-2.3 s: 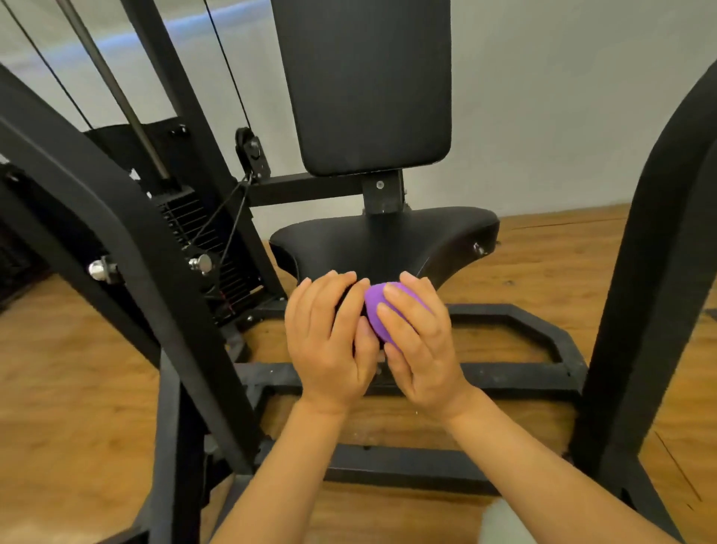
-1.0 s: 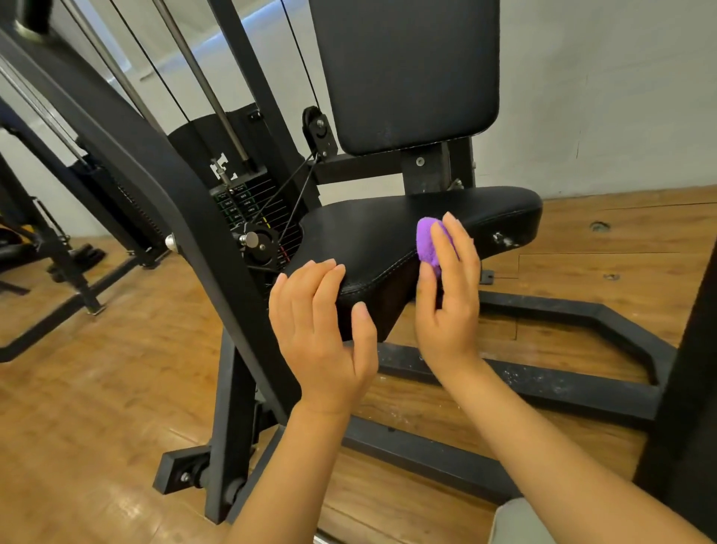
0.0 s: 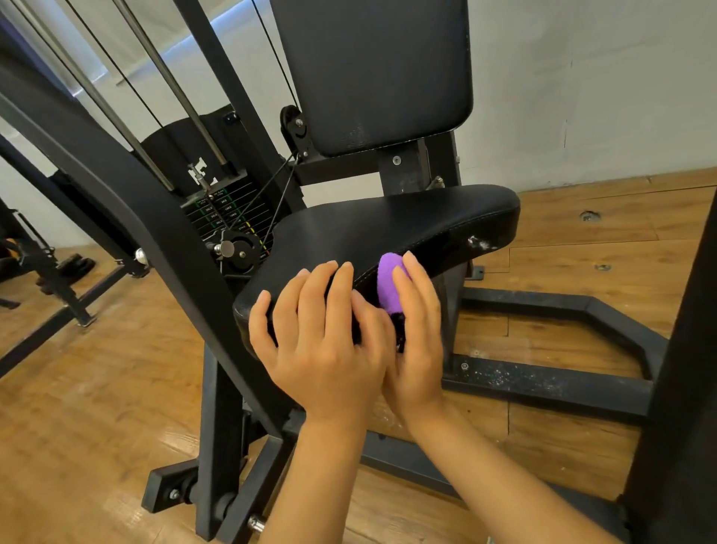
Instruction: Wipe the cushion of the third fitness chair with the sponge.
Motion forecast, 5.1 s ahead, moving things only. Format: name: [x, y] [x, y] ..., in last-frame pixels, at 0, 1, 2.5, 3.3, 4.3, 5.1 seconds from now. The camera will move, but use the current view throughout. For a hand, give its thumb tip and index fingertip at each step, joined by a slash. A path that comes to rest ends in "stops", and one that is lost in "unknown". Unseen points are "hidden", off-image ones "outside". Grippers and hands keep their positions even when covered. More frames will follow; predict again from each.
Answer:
purple and black sponge: [392, 284] [498, 212] [514, 202] [497, 206] [459, 236] [412, 257]
left hand: [340, 287]/[342, 268] [393, 288]/[364, 248] [436, 243]/[403, 229] [427, 254]/[403, 224] [425, 267]/[406, 226] [381, 298]/[359, 269]
right hand: [368, 309]/[392, 269] [486, 219]/[510, 187] [509, 208]/[523, 182] [488, 216]/[495, 189] [451, 258]/[457, 228] [422, 248]/[415, 225]

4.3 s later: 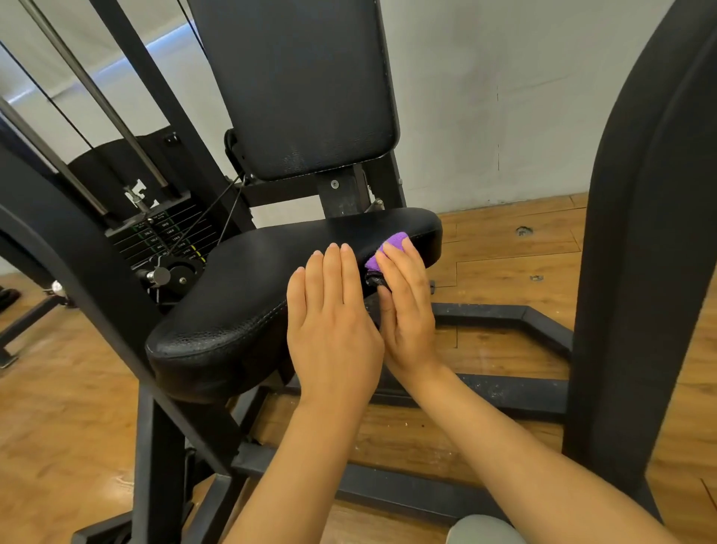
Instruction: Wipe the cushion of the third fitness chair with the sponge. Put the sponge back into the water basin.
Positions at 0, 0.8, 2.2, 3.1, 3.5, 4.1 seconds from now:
purple and black sponge: [385, 258] [334, 281] hidden hidden hidden outside
left hand: [348, 291]/[333, 251] [303, 324]/[282, 296] unknown
right hand: [378, 279]/[383, 251] [341, 273]/[336, 250] unknown

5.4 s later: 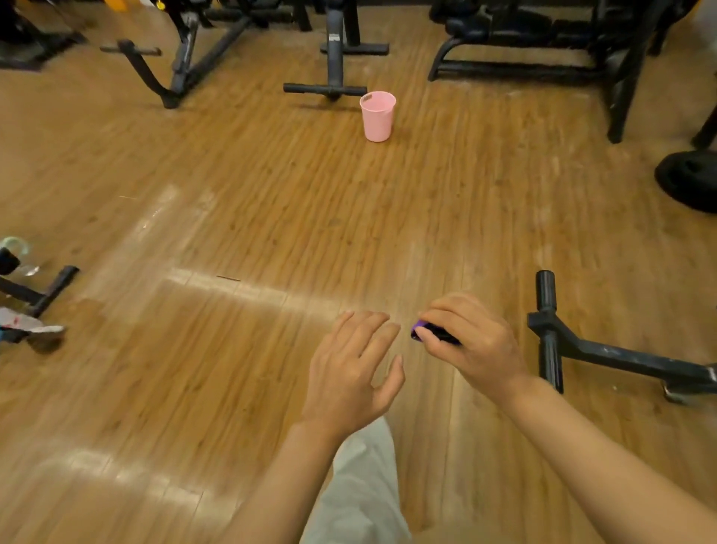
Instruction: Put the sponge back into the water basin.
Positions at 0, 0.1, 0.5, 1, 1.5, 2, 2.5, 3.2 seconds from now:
purple and black sponge: [434, 332] [409, 277] [362, 125] [352, 40] [346, 10] [355, 3] [369, 39] [372, 113]
left hand: [396, 347]/[391, 324] [379, 286]/[377, 266] [338, 137]/[338, 121] [335, 46]/[335, 37] [335, 10]/[335, 5] [342, 6]/[342, 3] [357, 41]/[358, 40] [365, 108]/[366, 108]
right hand: [420, 318]/[428, 315] [398, 264]/[405, 263] [353, 115]/[360, 115] [346, 32]/[351, 34] [342, 5]/[344, 8] outside/[355, 1] [369, 35]/[371, 37] [372, 110]/[373, 113]

